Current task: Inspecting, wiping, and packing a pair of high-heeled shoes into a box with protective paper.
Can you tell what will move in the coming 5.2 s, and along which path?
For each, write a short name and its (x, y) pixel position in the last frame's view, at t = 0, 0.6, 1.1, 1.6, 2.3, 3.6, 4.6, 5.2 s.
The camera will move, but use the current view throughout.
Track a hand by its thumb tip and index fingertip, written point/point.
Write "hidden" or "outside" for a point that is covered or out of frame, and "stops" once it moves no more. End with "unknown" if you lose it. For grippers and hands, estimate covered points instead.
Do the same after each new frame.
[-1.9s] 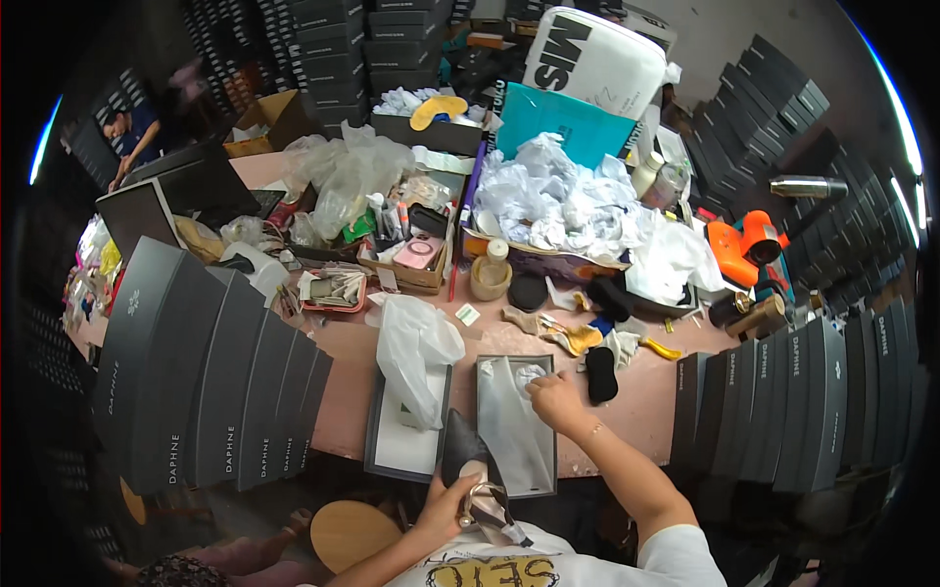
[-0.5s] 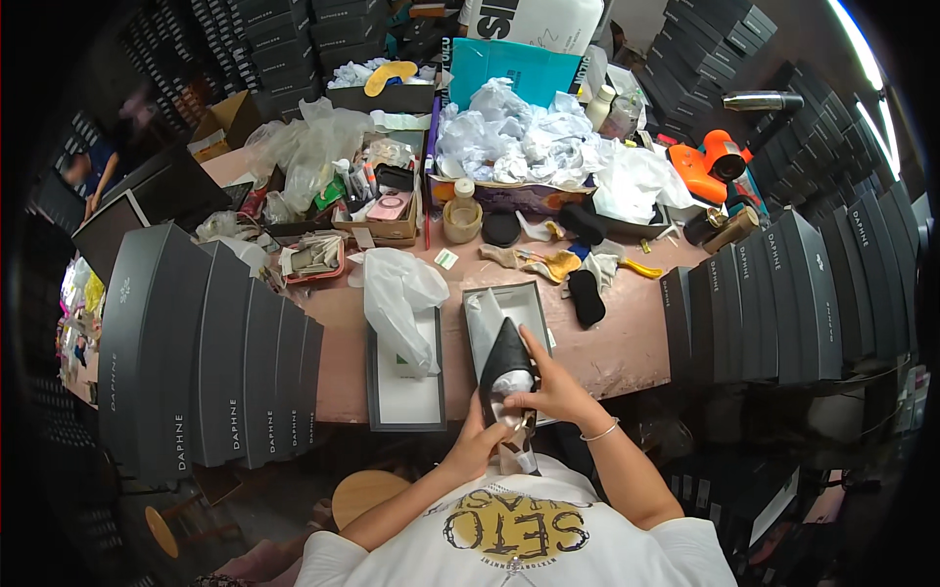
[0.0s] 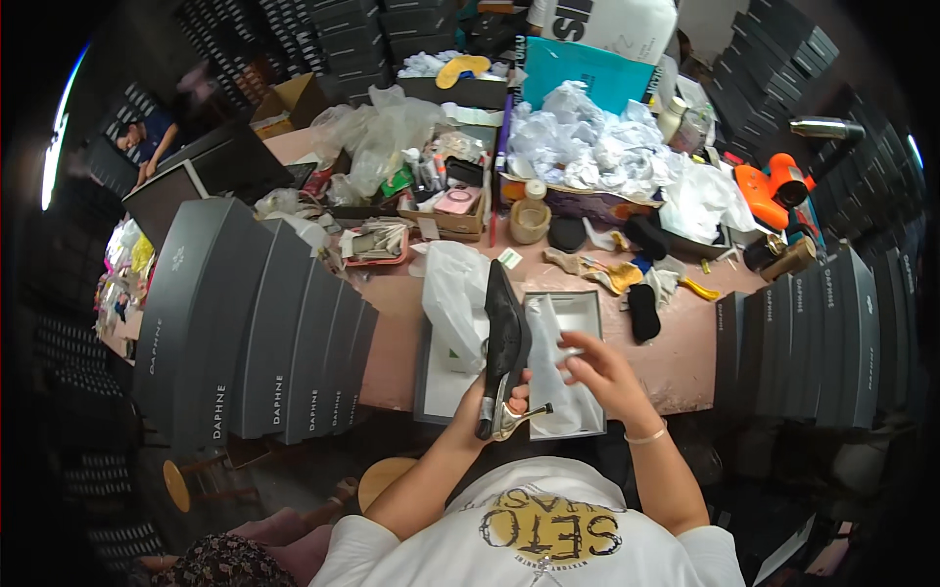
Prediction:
black pointed high-heeled shoe: (504, 349) (517, 349) (514, 300) (529, 308) (486, 305) (469, 274) (534, 360) (518, 364)
small white wiping cloth: (662, 283) (662, 283) (662, 283) (669, 277) (577, 372) (603, 204) (543, 423) (534, 435)
clear plastic bottle: (693, 129) (693, 129) (693, 129) (693, 129) (693, 129) (560, 202) (698, 135) (698, 135)
left hand: (493, 359)/(524, 369) (479, 353)/(536, 363) (525, 325)/(535, 333) (538, 329)/(545, 336) (466, 317)/(517, 329) (450, 291)/(493, 297) (509, 385)/(548, 396) (496, 391)/(538, 410)
right hand: (567, 367)/(562, 336) (545, 416)/(537, 411) (642, 296)/(648, 286) (646, 293)/(653, 287) (581, 347)/(578, 340) (599, 197)/(612, 190) (551, 437)/(546, 425) (544, 450)/(540, 439)

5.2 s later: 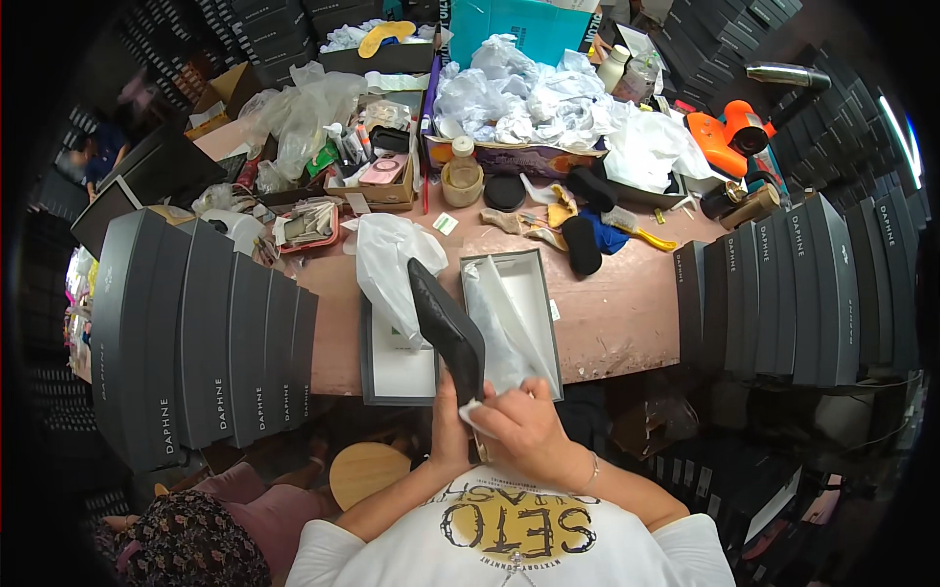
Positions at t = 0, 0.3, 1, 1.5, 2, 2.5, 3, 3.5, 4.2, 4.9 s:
black pointed high-heeled shoe: (452, 338) (454, 340) (453, 335) (419, 314) (418, 313) (421, 313) (408, 307) (384, 309) (418, 318) (423, 314)
small white wiping cloth: (473, 415) (478, 426) (474, 407) (476, 437) (443, 381) (449, 402) (441, 403) (468, 404) (436, 382) (437, 387)
left hand: (432, 369)/(481, 385) (436, 369)/(479, 384) (436, 364)/(476, 378) (398, 337)/(452, 354) (398, 345)/(451, 355) (401, 346)/(452, 354) (393, 330)/(441, 340) (384, 312)/(418, 319) (392, 360)/(429, 338) (405, 357)/(441, 336)
right hand: (488, 430)/(479, 420) (486, 430)/(477, 417) (484, 426)/(473, 412) (491, 449)/(475, 441) (454, 400)/(443, 393) (455, 395)/(449, 391) (458, 406)/(450, 401) (468, 404)/(449, 383) (454, 396)/(431, 380) (447, 407)/(428, 389)

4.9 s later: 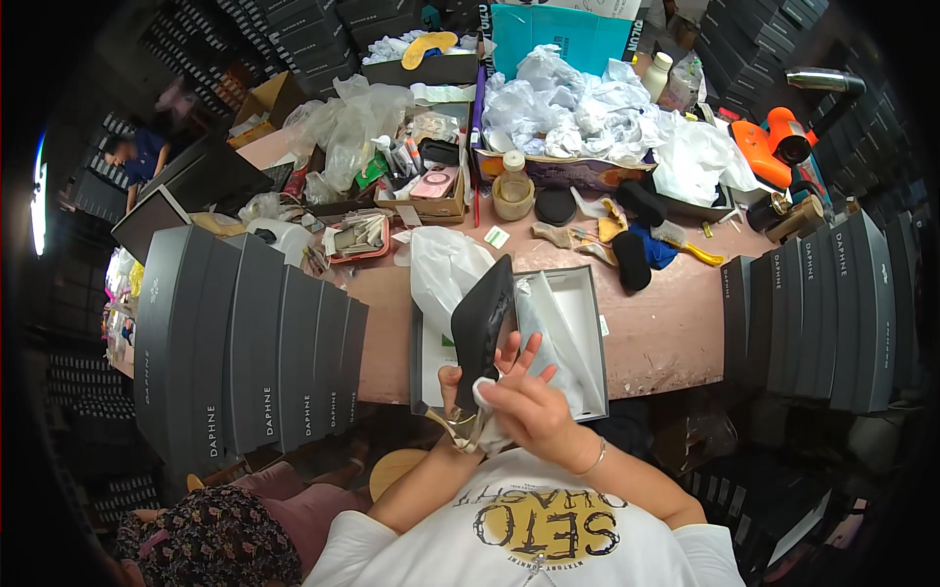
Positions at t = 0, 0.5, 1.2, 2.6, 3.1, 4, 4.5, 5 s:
black pointed high-heeled shoe: (477, 333) (472, 321) (483, 281) (461, 325) (527, 384) (427, 316) stops
black pointed high-heeled shoe: hidden hidden hidden hidden hidden (523, 347) (517, 352) (521, 403)
small white wiping cloth: (488, 404) (473, 413) (643, 320) stops
black oblong sponge: (632, 261) (632, 261) (631, 247) (500, 435) (531, 308) (615, 244) stops
white protective shoe wrap: (552, 332) (552, 332) (552, 332) (552, 332) (552, 332) (522, 348) (520, 365) (501, 405)
left hand: (458, 374)/(494, 356) (455, 352)/(494, 326) (471, 291)/(513, 297) (440, 337)/(493, 337) (504, 405)/(542, 414) (517, 389)/(510, 368) (465, 371)/(489, 353) (426, 371)/(451, 370)
right hand: (496, 424)/(480, 407) (500, 431)/(476, 408) (624, 262)/(637, 236) (510, 441)/(495, 412) (545, 331)/(539, 312) (532, 392)/(546, 369) (507, 444)/(500, 419) (579, 417)/(587, 386)

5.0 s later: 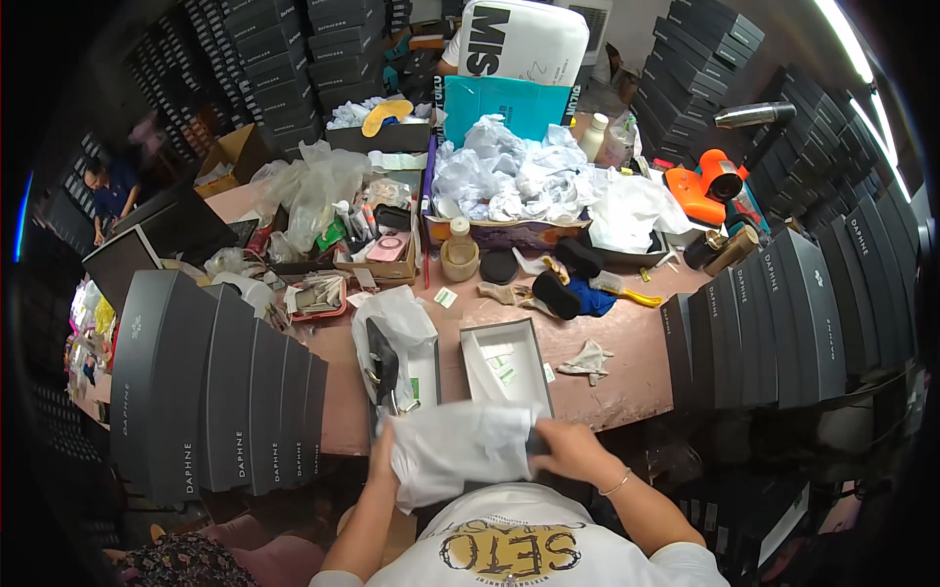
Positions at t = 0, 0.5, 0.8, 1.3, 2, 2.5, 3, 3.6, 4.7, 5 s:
black pointed high-heeled shoe: (477, 445) (592, 357) (528, 425) (477, 425) (467, 424) (473, 424) (445, 437) (465, 422) (460, 430) (454, 429)
white protective shoe wrap: (458, 448) (498, 373) (508, 370) stops
white paper stuffing ball: hidden (594, 372) (529, 427) (478, 421) (501, 363) (509, 371) stops
left hand: (385, 420)/(409, 419) (512, 409)/(512, 401) (525, 431)/(529, 409) (480, 443)/(489, 432) (439, 421)/(479, 418) (430, 402)/(464, 397) (416, 388)/(427, 390) (466, 430)/(477, 423) (432, 373)/(455, 383) (423, 377)/(445, 386)
right hand: (533, 452)/(538, 424) (601, 380)/(614, 359) (554, 416)/(549, 385) (492, 443)/(494, 420) (500, 396)/(503, 378) (443, 423)/(445, 419) (412, 438)/(424, 430) (493, 424)/(490, 412) (432, 420)/(457, 420) (426, 410)/(444, 417)

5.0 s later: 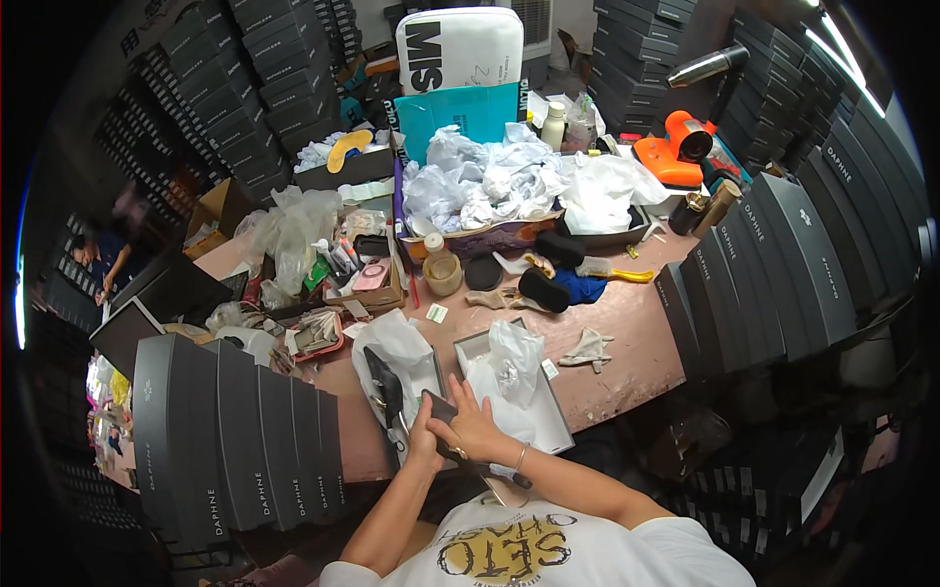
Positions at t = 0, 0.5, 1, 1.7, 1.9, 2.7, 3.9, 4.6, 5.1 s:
black pointed high-heeled shoe: (463, 440) (461, 432) (467, 432) (473, 424) (473, 407) (457, 395) (447, 383) (437, 390) (440, 398)
small white wiping cloth: (589, 349) (589, 349) (589, 349) (589, 349) (589, 349) (589, 349) (585, 388) (453, 498) (475, 472)
white paper stuffing ball: (510, 374) (510, 377) (469, 431) (468, 430) hidden hidden hidden hidden hidden
left hand: (423, 396)/(447, 401) (457, 444)/(484, 439) (478, 457)/(469, 429) (479, 459)/(489, 441) (469, 437)/(481, 427) (432, 421)/(473, 432) (436, 404)/(464, 413) (427, 414)/(459, 421) (421, 406)/(455, 401)
right hand: (430, 427)/(452, 430) (514, 388)/(518, 374) (484, 443)/(467, 415) (468, 422)/(477, 383) (492, 397)/(491, 359) (603, 364)/(602, 359) (587, 369)/(590, 365) (475, 497)/(453, 491) (478, 441)/(470, 424)

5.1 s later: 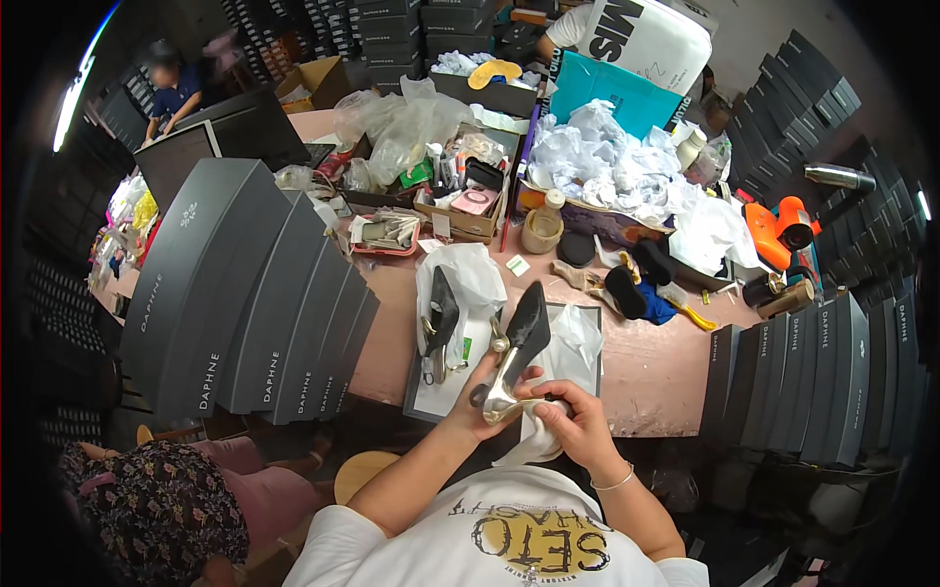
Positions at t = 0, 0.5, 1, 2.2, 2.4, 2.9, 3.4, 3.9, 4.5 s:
black pointed high-heeled shoe: (519, 348) (510, 415) (504, 442) (515, 398) (504, 393) (502, 433) (505, 442) (553, 355) (541, 361)
small white wiping cloth: (532, 437) (586, 434) (533, 409) (637, 365) stops
black oblong sponge: (626, 292) (626, 292) (626, 292) (584, 253) (580, 251) (572, 346) (659, 332) stops
left hand: (489, 347)/(524, 356) (504, 370)/(533, 364) (508, 392)/(537, 419) (504, 368)/(535, 374) (491, 361)/(528, 371) (530, 398)/(547, 417) (525, 420)/(540, 433) (468, 349)/(459, 321) (449, 344)/(432, 335)
right hand: (544, 406)/(540, 386) (583, 390)/(576, 370) (539, 419)/(529, 403) (606, 274)/(603, 246) (589, 266)/(589, 244) (603, 366)/(582, 343) (560, 468)/(541, 432) (555, 422)/(560, 391) (538, 389)/(556, 374)

